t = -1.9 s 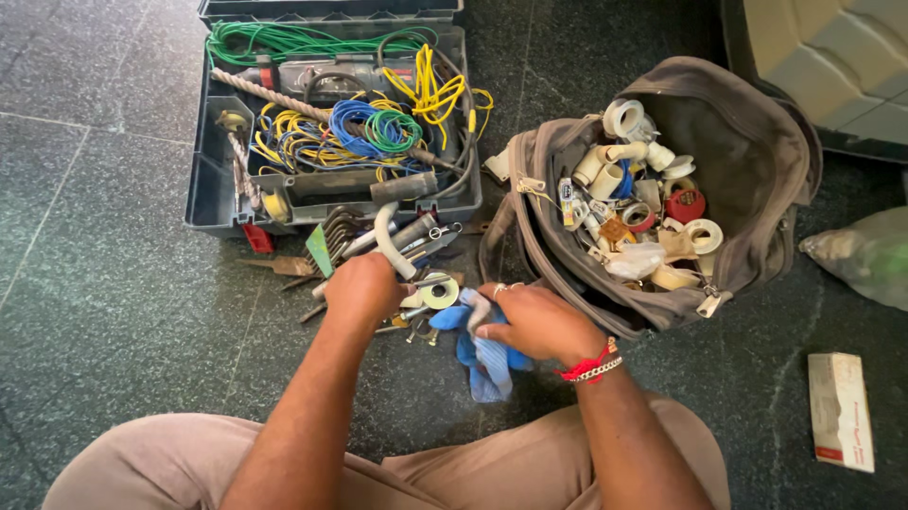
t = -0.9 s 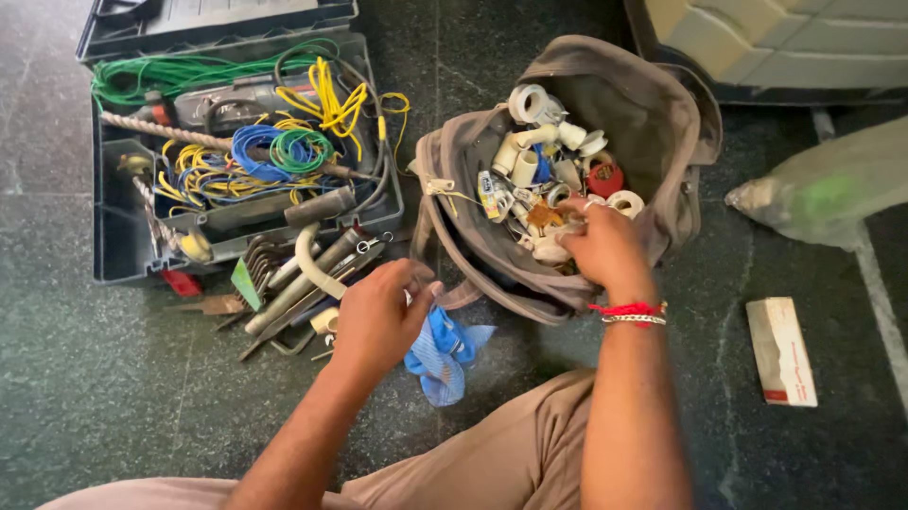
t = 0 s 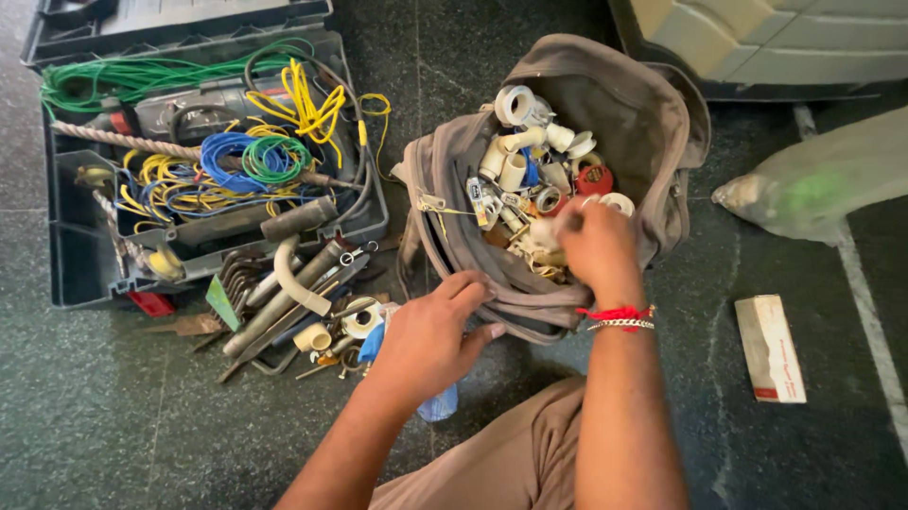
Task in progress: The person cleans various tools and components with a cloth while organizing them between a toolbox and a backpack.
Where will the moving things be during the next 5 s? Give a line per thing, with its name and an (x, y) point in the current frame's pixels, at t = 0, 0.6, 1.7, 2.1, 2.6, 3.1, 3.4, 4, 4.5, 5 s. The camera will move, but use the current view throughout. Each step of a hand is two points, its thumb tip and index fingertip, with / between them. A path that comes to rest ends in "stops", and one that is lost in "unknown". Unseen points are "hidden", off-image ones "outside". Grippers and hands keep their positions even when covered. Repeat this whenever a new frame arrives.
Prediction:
small clear plastic pouch with white parts: (550, 229) (544, 218) (485, 268) (487, 256) (482, 254) (476, 250) (479, 247) (475, 247) (474, 242) (470, 258)
grey-brown backpack: (553, 187) (551, 186) (534, 181) stops
left hand: (498, 330)/(486, 297) (498, 330)/(485, 289) (468, 267)/(474, 267) (476, 277)/(483, 273) (474, 279)/(479, 279) (466, 278)/(470, 271) (469, 277)/(470, 274) (457, 269)/(459, 269) (451, 264)/(448, 251) (449, 270)/(444, 254)
right hand: (558, 230)/(560, 218) (563, 204)/(563, 202) (516, 247)/(508, 228) (508, 259)/(505, 244) (506, 249)/(500, 232) (490, 279)/(491, 253) (492, 276)/(494, 243) (484, 275)/(486, 242) (484, 264)/(481, 240) (481, 282)/(477, 256)

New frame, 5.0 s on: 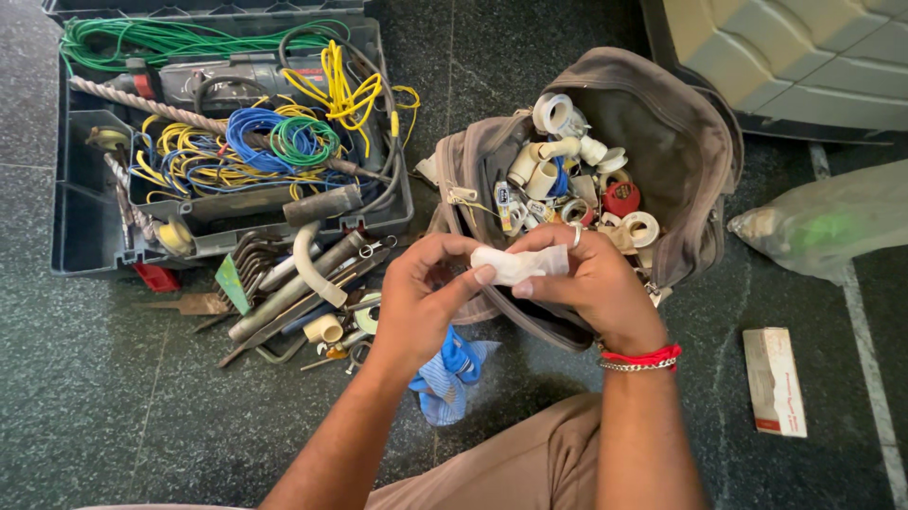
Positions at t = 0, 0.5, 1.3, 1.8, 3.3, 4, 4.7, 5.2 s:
small clear plastic pouch with white parts: (519, 264) (520, 257) (516, 248) (508, 240) (518, 220) (509, 225) (506, 228) (631, 209)
left hand: (489, 273)/(484, 257) (478, 262)/(485, 249) (484, 262)/(492, 255) (478, 255)/(482, 248) (493, 262)/(492, 249) (487, 264)/(485, 252) (488, 266)/(484, 251) (550, 319)/(539, 256)
right hand: (520, 289)/(517, 262) (529, 261)/(523, 248) (532, 241)/(524, 225) (508, 273)/(507, 255) (519, 249)/(516, 244) (511, 254)/(506, 231) (507, 249)/(500, 221) (617, 213)/(618, 199)

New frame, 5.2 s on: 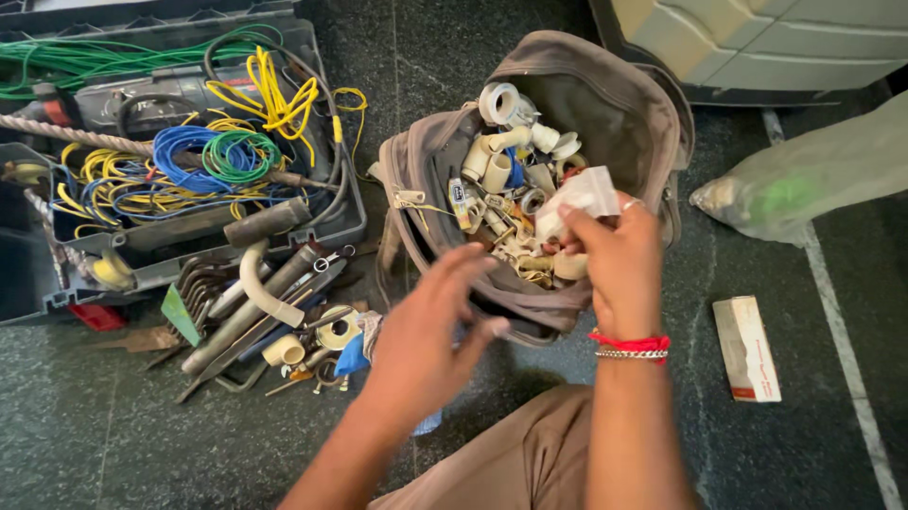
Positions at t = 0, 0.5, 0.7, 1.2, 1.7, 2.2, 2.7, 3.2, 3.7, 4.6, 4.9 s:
small clear plastic pouch with white parts: (577, 203) (525, 150) stops
small cream bracket plate: hidden hidden hidden (521, 222) (489, 231) stops
left hand: (499, 326)/(482, 262) (503, 355)/(493, 310) (491, 355)/(482, 318) (488, 350)/(487, 317) (490, 351)/(483, 320) (488, 344)/(478, 315) (484, 346)/(479, 312) (485, 346)/(482, 312) (488, 356)/(490, 336) (500, 361)/(492, 320) (502, 359)/(491, 322)
right hand: (562, 208)/(563, 194) (530, 256)/(528, 229) (537, 246)/(537, 232) (543, 221)/(543, 209) (522, 247)/(514, 227) (520, 239)/(531, 226) (515, 239)/(520, 236) (516, 243)/(531, 232) (512, 245)/(528, 256) (519, 243)/(525, 240) (519, 261)/(538, 246)

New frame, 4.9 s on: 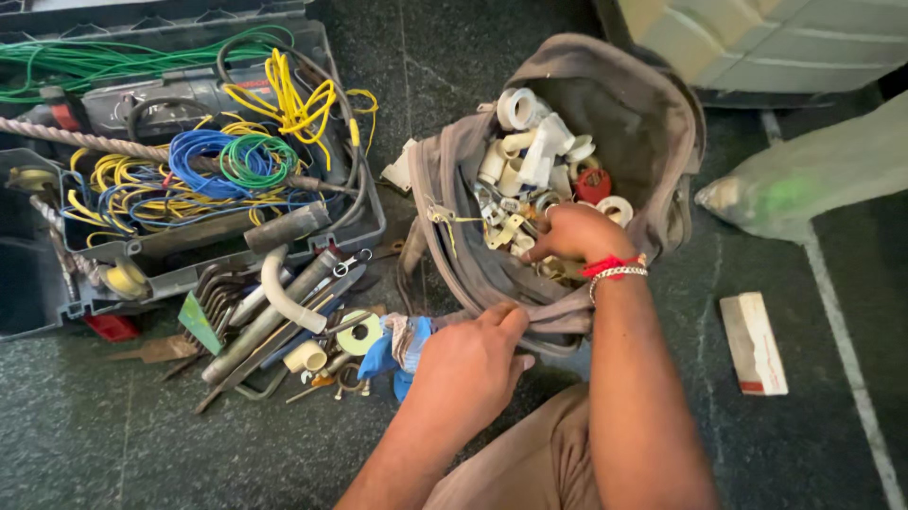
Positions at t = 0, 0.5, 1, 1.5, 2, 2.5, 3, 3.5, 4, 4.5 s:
right hand: (529, 262)/(547, 246) (542, 187)/(546, 192) (551, 265)/(544, 243) (539, 242)/(544, 233) (542, 218)/(548, 214) (549, 240)/(559, 229) (537, 250)/(558, 235) (542, 236)/(551, 228) (549, 207)/(548, 217) (576, 219)/(581, 210)

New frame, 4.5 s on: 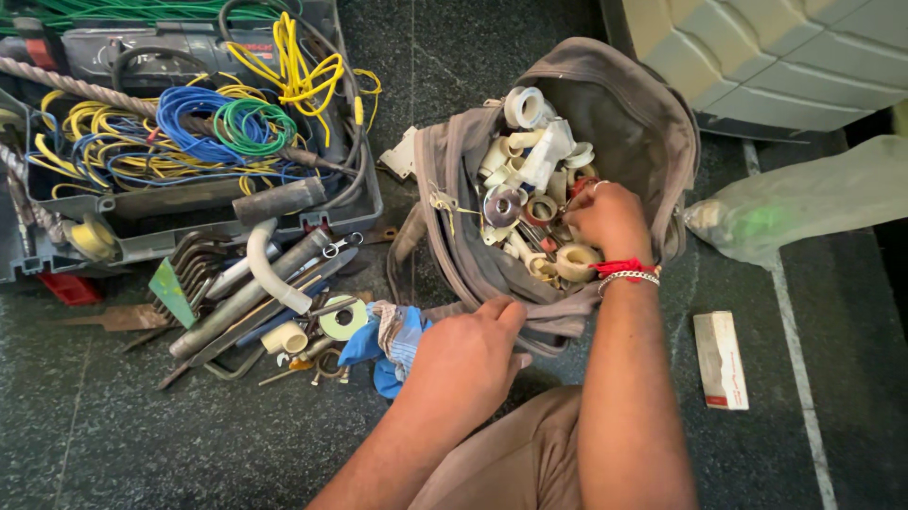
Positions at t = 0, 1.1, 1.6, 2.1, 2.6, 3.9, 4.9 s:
silver ring spanner: hidden hidden hidden hidden (549, 216) (616, 206) (548, 307)
left hand: (523, 365)/(516, 317) (529, 372)/(509, 327) (536, 373)/(514, 332) (536, 374)/(517, 330) (537, 376)/(515, 327) (527, 307)/(521, 278) (491, 283)/(530, 279)
right hand: (568, 220)/(574, 211) (547, 248)/(559, 240) (554, 242)/(557, 238) (559, 226)/(560, 225) (573, 229)/(579, 222) (628, 228)/(633, 224) (550, 311)/(554, 318)

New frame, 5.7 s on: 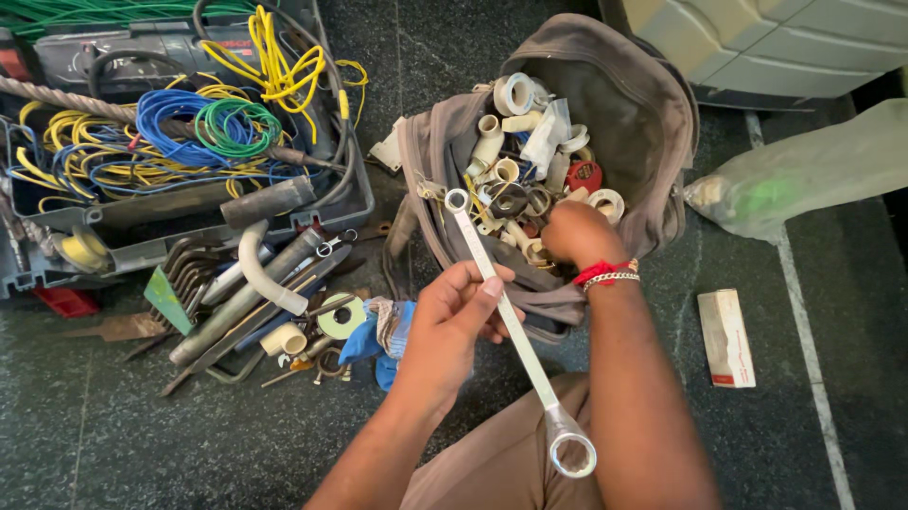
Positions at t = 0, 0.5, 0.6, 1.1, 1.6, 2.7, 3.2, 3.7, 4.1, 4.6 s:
silver ring spanner: (514, 329) (507, 326) (510, 323) (509, 325) (506, 326) (378, 282) (327, 227) (293, 218) (243, 243) (291, 240)
silver open-end spanner: hidden hidden hidden hidden (545, 203) (484, 152) (404, 215) (378, 243) (355, 261) (367, 264)
left hand: (495, 280)/(509, 279) (493, 282)/(509, 276) (494, 281)/(510, 275) (495, 283)/(511, 277) (492, 284)/(507, 277) (353, 212)/(387, 180) (335, 209)/(358, 207) (314, 232)/(340, 242) (277, 264)/(319, 264) (306, 268)/(327, 298)
right hand: (555, 232)/(560, 232) (551, 236)/(559, 235) (557, 234)/(563, 233) (556, 221)/(559, 216) (566, 210)/(568, 206) (496, 169)/(492, 173) (424, 228)/(422, 226) (395, 260)/(391, 251) (377, 280)/(366, 273) (389, 277)/(383, 277)

